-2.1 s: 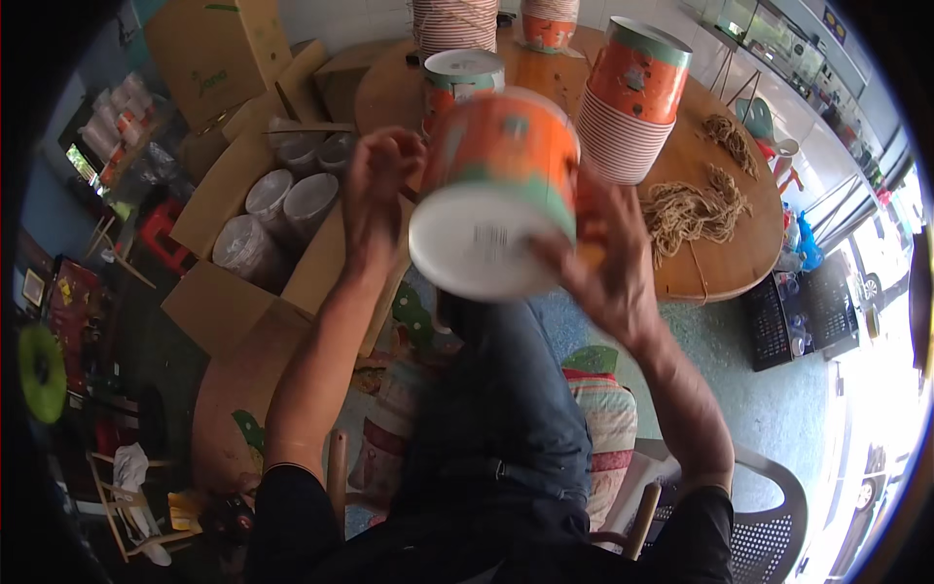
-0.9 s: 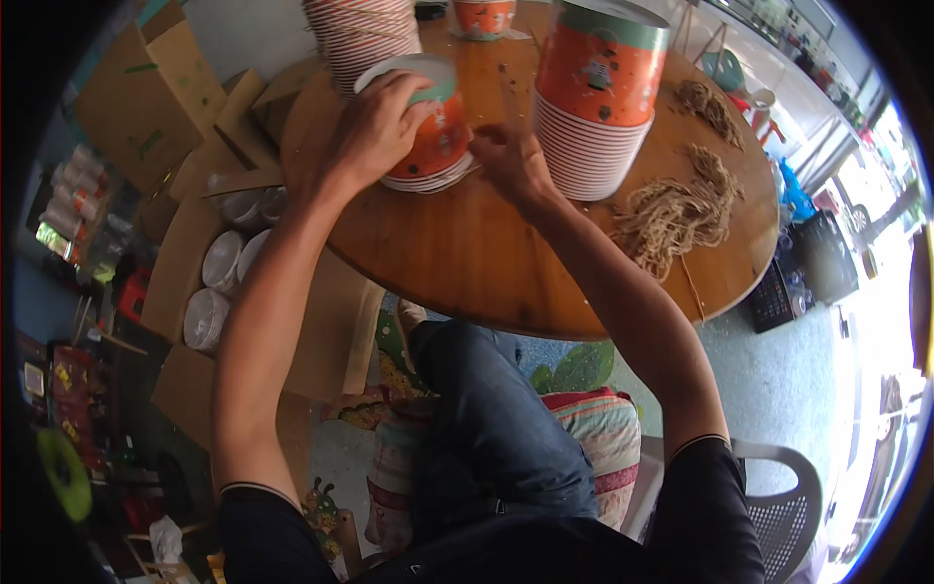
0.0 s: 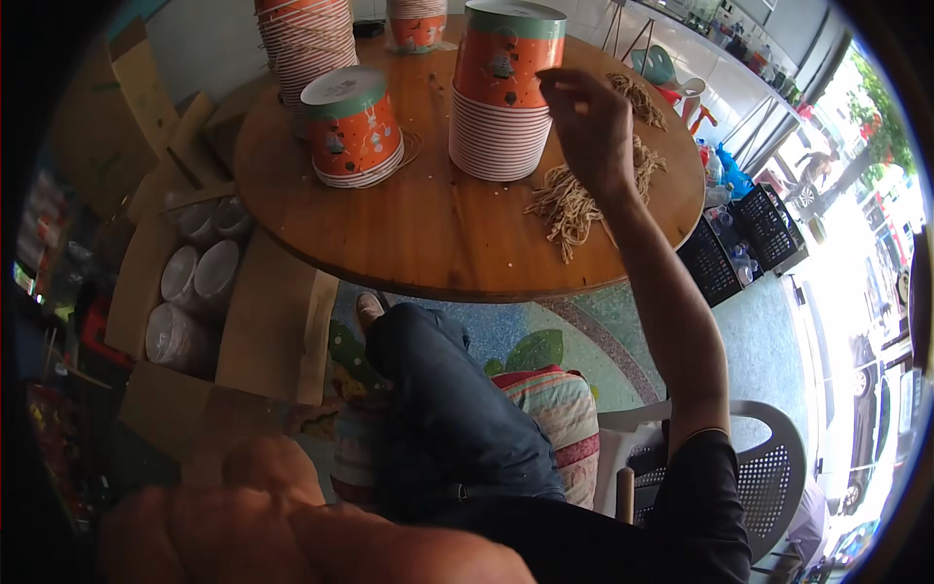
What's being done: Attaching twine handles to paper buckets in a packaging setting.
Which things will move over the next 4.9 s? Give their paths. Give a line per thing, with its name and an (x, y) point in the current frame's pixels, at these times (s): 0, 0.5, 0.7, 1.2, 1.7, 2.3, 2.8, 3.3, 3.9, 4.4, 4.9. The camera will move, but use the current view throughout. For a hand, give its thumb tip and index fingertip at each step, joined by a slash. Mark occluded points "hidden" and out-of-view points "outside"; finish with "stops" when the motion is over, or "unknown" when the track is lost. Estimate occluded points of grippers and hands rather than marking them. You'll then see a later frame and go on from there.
orange paper bucket with green base band: (508, 55) (508, 55) (508, 55) (506, 49) (512, 29) (509, 95) (439, 408) (448, 428) (438, 449) stops
strand of tan twine: (615, 249) (615, 249) (615, 249) (615, 249) (615, 249) (615, 249) (615, 249) (605, 276) (559, 368) (468, 509) (468, 508)
left hand: (368, 278)/(460, 255) (316, 222)/(407, 175) (484, 160)/(497, 143) (507, 146)/(507, 108) (501, 136)/(500, 115) (486, 128)/(461, 91) (409, 391)/(398, 389) (430, 426)/(423, 417) (429, 480)/(420, 437) (447, 481)/(457, 459) (452, 478)/(444, 474)
right hand: (549, 86)/(546, 75) (529, 36)/(537, 12) (536, 20)/(538, 11) (526, 11)/(526, 4) outside (594, 125)/(570, 128) (616, 354)/(604, 337) (581, 342)/(575, 339) (478, 481)/(474, 473) (483, 475)/(473, 471) (481, 487)/(479, 443)

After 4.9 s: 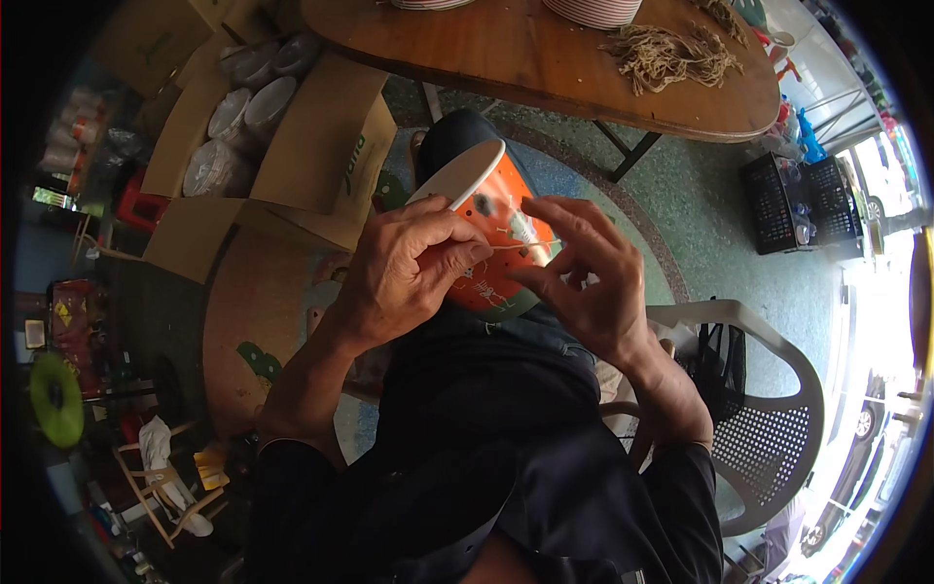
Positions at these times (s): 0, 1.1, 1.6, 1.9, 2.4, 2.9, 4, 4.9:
orange paper bucket with green base band: (486, 231) (487, 236) (487, 238) (490, 237) (493, 237) (501, 241) (487, 281) (461, 289)
strand of tan twine: (508, 247) (528, 260) (524, 259) (520, 262) hidden hidden (514, 277) (517, 258)
left hand: (489, 250)/(481, 246) (503, 277)/(501, 201) (503, 285)/(509, 212) (501, 277)/(508, 230) (489, 258)/(502, 233) (477, 254)/(509, 231) (494, 249)/(506, 253) (508, 235)/(508, 217)
right hand: (521, 273)/(530, 209) (538, 266)/(541, 262) (535, 268)/(538, 263) (534, 268)/(539, 262) (523, 267)/(532, 253) (529, 255)/(540, 244) (549, 250)/(518, 218) (498, 288)/(505, 242)

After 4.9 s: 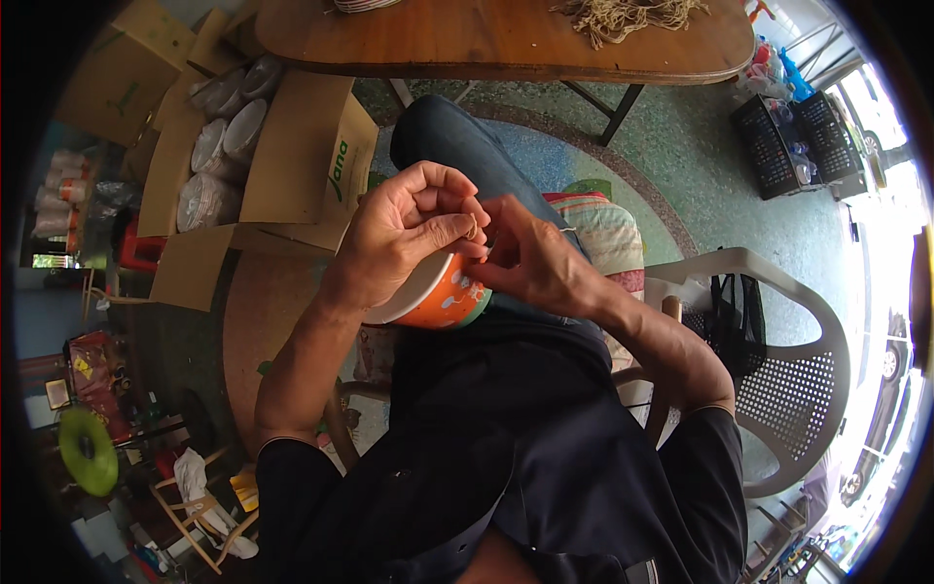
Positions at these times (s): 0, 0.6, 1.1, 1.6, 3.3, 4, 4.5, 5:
strand of tan twine: (477, 231) (459, 201) (484, 201) (511, 200) (508, 209) (502, 226) (507, 225) (485, 231)
left hand: (473, 210)/(471, 192) (439, 181)/(467, 183) (473, 203)/(483, 179) (481, 202)/(483, 180) (494, 213)/(493, 229) (501, 241)/(503, 208) (487, 220)/(491, 211) (478, 213)/(481, 204)
right hand: (479, 266)/(480, 219) (510, 228)/(497, 230) (486, 219)/(496, 197) (548, 155)/(532, 167) (523, 226)/(516, 203) (516, 241)/(519, 251) (529, 213)/(513, 227) (500, 234)/(491, 229)

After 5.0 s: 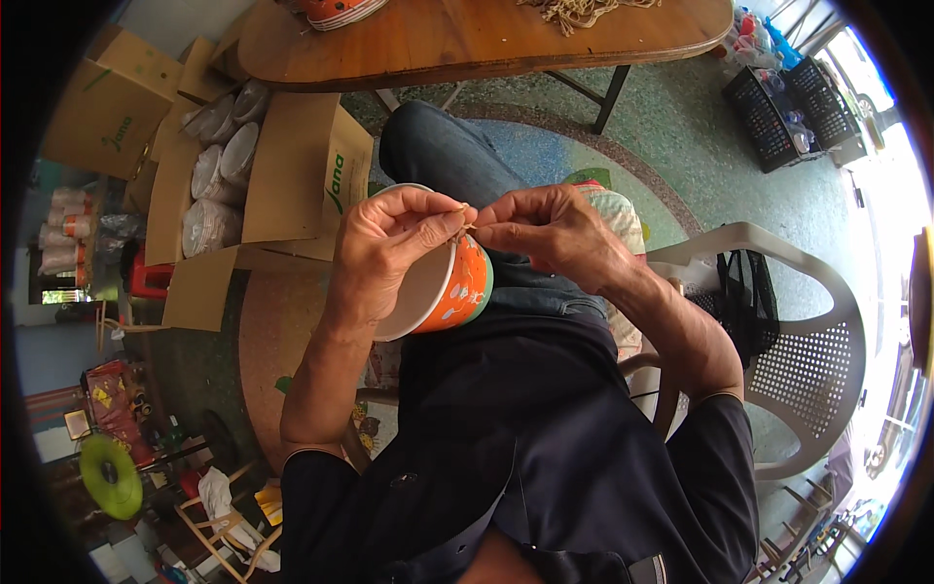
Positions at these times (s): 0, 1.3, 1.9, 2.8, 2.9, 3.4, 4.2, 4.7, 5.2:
orange paper bucket with green base band: (426, 270) (426, 267) (422, 265) (429, 265) (428, 265) (428, 263) (470, 279) (434, 266) (456, 269)
strand of tan twine: (467, 229) (469, 220) (464, 225) (471, 228) (485, 228) (497, 235) (468, 215) (451, 202) (446, 180)
left hand: (458, 213)/(460, 204) (453, 210)/(449, 210) (452, 213)/(459, 220) (437, 212)/(453, 207) (457, 215)/(465, 208) (474, 246)/(472, 241) (394, 276)/(388, 275) (480, 275)/(471, 229) (372, 276)/(408, 244)
right hand: (482, 230)/(475, 227) (484, 231)/(489, 221) (484, 243)/(483, 225) (508, 226)/(510, 224) (510, 224)/(511, 227) (527, 217)/(530, 213) (545, 139)/(537, 165) (479, 180)/(486, 188) (501, 181)/(498, 190)

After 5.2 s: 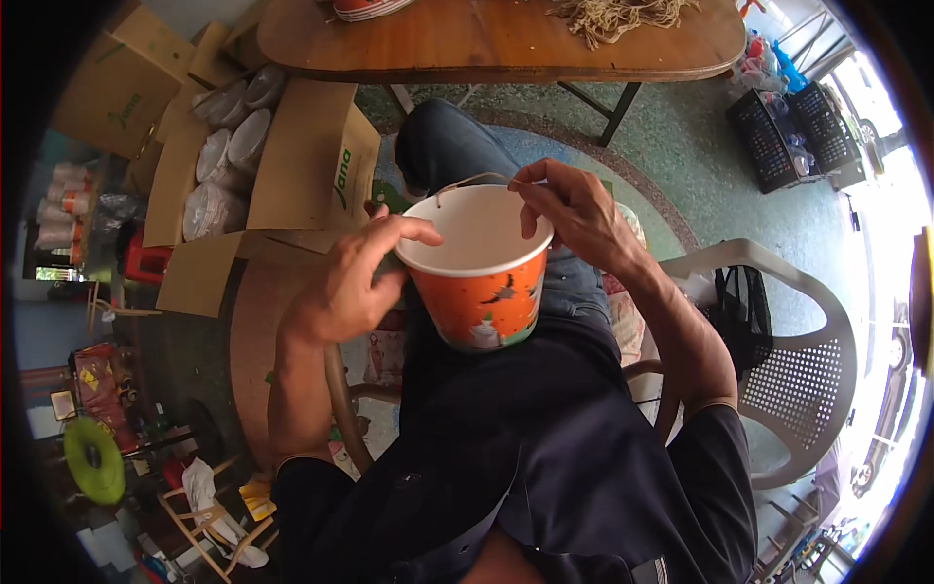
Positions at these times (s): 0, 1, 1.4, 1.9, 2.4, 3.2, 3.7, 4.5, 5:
strand of tan twine: (471, 178) (555, 181) (559, 162) (522, 190) (514, 217) (501, 258) (506, 263) (493, 274) (489, 276)
left hand: (392, 267)/(432, 237) (493, 204)/(483, 212) (490, 202)/(475, 211) (495, 201)/(479, 211) (488, 203)/(480, 196) (474, 266)/(457, 238) (481, 276)/(464, 242) (488, 285)/(472, 237) (487, 285)/(474, 241)
right hand: (526, 184)/(521, 193) (629, 168)/(611, 168) (664, 151)/(647, 119) (710, 124)/(684, 105) (717, 113)/(703, 100) (517, 267)/(515, 252) (525, 267)/(530, 257) (521, 271)/(527, 267) (522, 271)/(523, 266)

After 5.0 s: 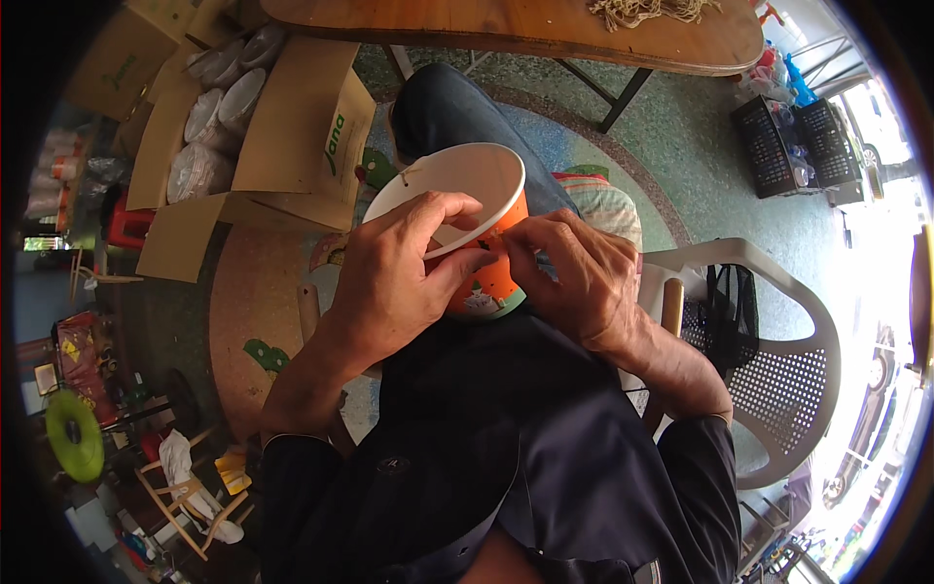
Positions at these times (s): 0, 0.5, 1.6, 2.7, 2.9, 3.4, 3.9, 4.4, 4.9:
orange paper bucket with green base band: (461, 232) (462, 231) (465, 234) (472, 233) (471, 232) (472, 233) (477, 230) stops
strand of tan twine: (489, 245) (409, 174) (407, 166) (422, 160) (420, 159) (423, 159) (501, 246) (518, 227) (535, 215)
left hand: (485, 254)/(475, 206) (481, 243)/(487, 220) (491, 242)/(501, 242) (499, 260)/(504, 258) (484, 267)/(486, 263) (486, 267)/(514, 249) (483, 228)/(478, 231) (502, 119)/(497, 106) (529, 220)/(520, 218)
right hand: (523, 242)/(527, 236) (512, 243)/(515, 232) (531, 246)/(537, 226) (546, 255)/(539, 231) (544, 254)/(541, 234) (549, 254)/(537, 236) (555, 259)/(543, 240) (536, 241)/(527, 239) (527, 248)/(519, 227)

